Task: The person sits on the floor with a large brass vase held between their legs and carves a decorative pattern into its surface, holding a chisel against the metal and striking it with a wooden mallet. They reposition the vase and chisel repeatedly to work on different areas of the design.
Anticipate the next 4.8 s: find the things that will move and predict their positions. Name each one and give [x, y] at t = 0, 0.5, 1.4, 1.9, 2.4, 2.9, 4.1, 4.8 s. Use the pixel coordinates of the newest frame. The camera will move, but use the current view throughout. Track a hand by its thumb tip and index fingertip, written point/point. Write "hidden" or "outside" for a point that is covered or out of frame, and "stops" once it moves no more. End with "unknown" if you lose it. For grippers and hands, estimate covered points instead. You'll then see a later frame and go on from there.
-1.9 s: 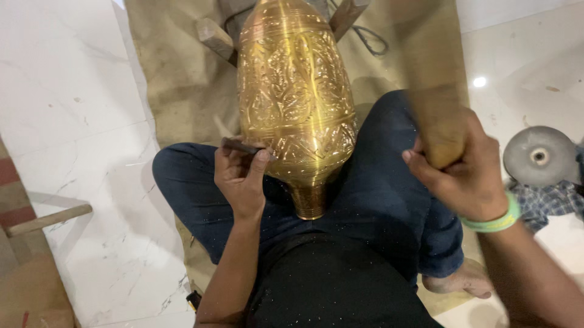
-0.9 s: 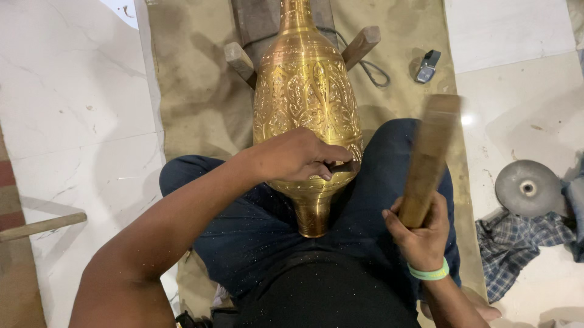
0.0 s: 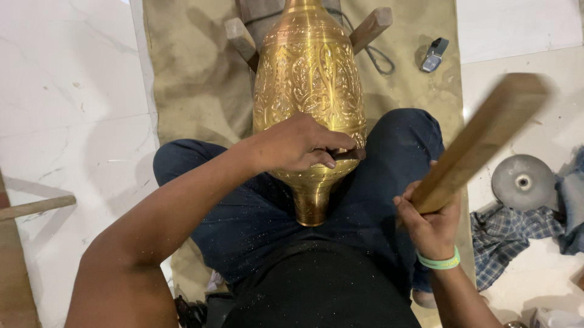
wooden mallet: [474, 146] [476, 149] [477, 135] [381, 148] [404, 143] [490, 125] [430, 122] [432, 130]
left hand: [334, 166]/[358, 146] [333, 166]/[353, 144] [332, 159]/[352, 143] [335, 169]/[352, 146] [335, 166]/[350, 142] [335, 163]/[349, 139] [338, 160]/[351, 137] [335, 160]/[346, 138]
right hand: [404, 198]/[433, 165] [403, 192]/[432, 158] [404, 191]/[437, 152] [408, 201]/[414, 167] [410, 189]/[433, 154] [413, 177]/[447, 140] [411, 179]/[434, 141] [414, 173]/[440, 135]

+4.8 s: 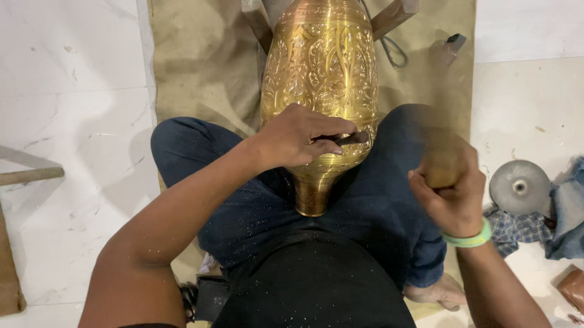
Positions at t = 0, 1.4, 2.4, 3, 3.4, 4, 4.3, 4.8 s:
wooden mallet: [440, 128] [421, 123] [490, 148] [383, 111] [363, 95] [366, 92] [387, 125] [371, 110]
small metal chisel: [350, 138] [346, 135] [279, 119] [307, 136] [310, 136] [312, 136] [308, 150] [315, 139]
left hand: [338, 150]/[352, 128] [338, 147]/[352, 124] [298, 130]/[286, 115] [321, 142]/[305, 125] [324, 145]/[309, 132] [325, 142]/[311, 130] [328, 144]/[321, 130] [328, 142]/[316, 141]
right hand: [416, 170]/[447, 134] [421, 166]/[448, 128] [401, 175]/[421, 161] [418, 129]/[397, 81] [409, 131]/[387, 76] [416, 131]/[404, 69] [466, 131]/[435, 99] [428, 118]/[409, 74]

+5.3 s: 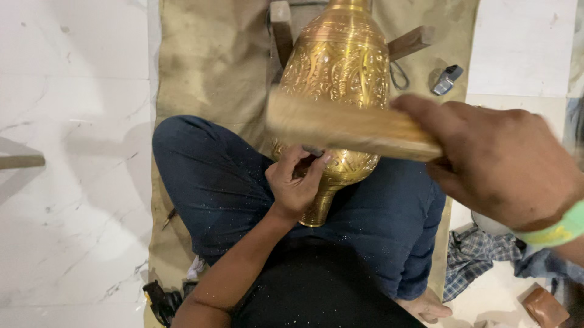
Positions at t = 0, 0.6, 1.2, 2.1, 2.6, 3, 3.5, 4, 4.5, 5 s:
wooden mallet: [365, 128] [359, 141] [376, 139] [339, 142] [379, 144] [428, 164] [389, 169] [403, 174] [429, 180] [408, 148]
small metal chisel: [314, 151] [295, 166] [300, 155] [298, 153] [296, 152] [336, 147] [335, 148] [327, 149] [317, 151] [290, 149]
left hand: [326, 155]/[317, 152] [314, 156]/[309, 148] [315, 157]/[304, 152] [312, 160]/[305, 152] [311, 160]/[302, 147] [326, 158]/[341, 137] [314, 152]/[340, 140] [311, 153]/[329, 138] [315, 162]/[319, 142] [310, 156]/[293, 141]
right hand: [419, 161]/[398, 106] [389, 150]/[366, 91] [417, 142]/[378, 100] [387, 154]/[367, 89] [442, 164]/[413, 118] [384, 193]/[413, 171] [401, 206]/[418, 174] [397, 215]/[423, 170] [401, 217]/[422, 161] [371, 188]/[397, 161]

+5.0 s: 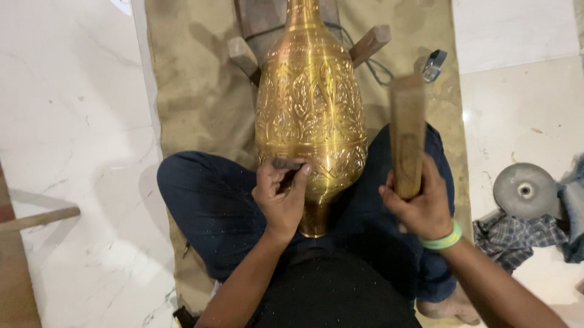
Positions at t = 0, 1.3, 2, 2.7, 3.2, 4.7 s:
wooden mallet: [407, 141] [359, 151] [488, 196] [467, 100] [422, 108] [416, 95]
small metal chisel: [287, 164] [293, 177] [294, 144] [333, 150] [336, 150] [338, 143]
left hand: [308, 167]/[289, 156] [314, 170]/[304, 162] [308, 160]/[301, 149] [329, 168]/[332, 141] [335, 165]/[335, 140] [340, 162]/[337, 134]
right hand: [377, 188]/[398, 157] [422, 173]/[382, 118] [417, 203]/[454, 178] [416, 179]/[432, 128] [417, 170]/[433, 112] [425, 160]/[430, 102]

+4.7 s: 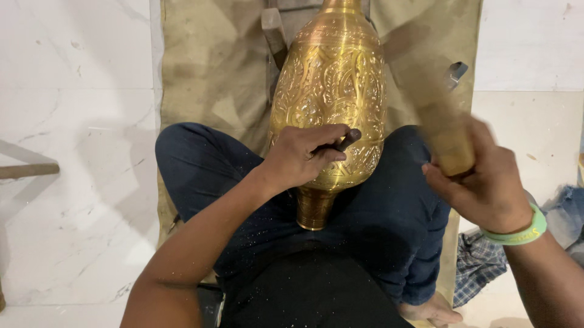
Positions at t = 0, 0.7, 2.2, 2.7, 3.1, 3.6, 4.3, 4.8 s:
wooden mallet: [433, 105] [386, 121] [381, 93] [369, 131] [373, 132] [360, 117] [358, 124] [378, 133]
small metal chisel: [347, 139] [341, 139] [326, 138] [323, 145] [320, 144] [318, 142] [316, 145] [317, 148]
left hand: [345, 159]/[347, 130] [341, 158]/[339, 130] [331, 155]/[326, 130] [332, 153]/[327, 138] [331, 156]/[323, 140] [327, 153]/[316, 143] [327, 157]/[316, 138] [330, 154]/[319, 146]
right hand: [429, 170]/[446, 114] [432, 168]/[428, 115] [418, 161]/[411, 107] [421, 165]/[408, 110] [432, 165]/[406, 114] [427, 164]/[402, 107] [420, 165]/[395, 102] [429, 156]/[401, 111]

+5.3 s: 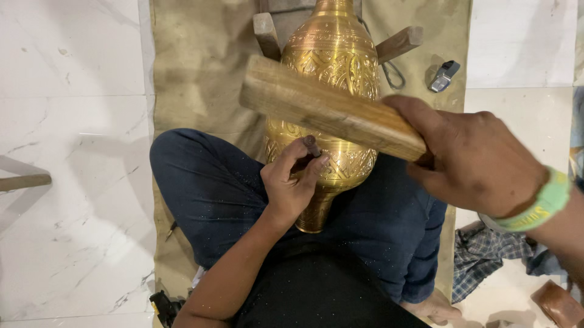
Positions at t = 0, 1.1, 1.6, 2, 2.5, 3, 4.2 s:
wooden mallet: [347, 111] [374, 138] [356, 132] [467, 109] [487, 174] [385, 139] [397, 155]
small metal chisel: [312, 146] [314, 154] [311, 155] [241, 144] [328, 152] [327, 150] [321, 149]
left hand: [324, 157]/[311, 140] [324, 156]/[314, 150] [322, 156]/[307, 150] [254, 148]/[239, 135] [328, 169]/[330, 149] [324, 166]/[332, 143] [325, 164]/[323, 144]
right hand: [418, 161]/[390, 102] [426, 150]/[400, 111] [417, 153]/[391, 102] [430, 173]/[455, 133] [409, 203]/[442, 191] [407, 194]/[416, 149] [427, 189]/[431, 148]

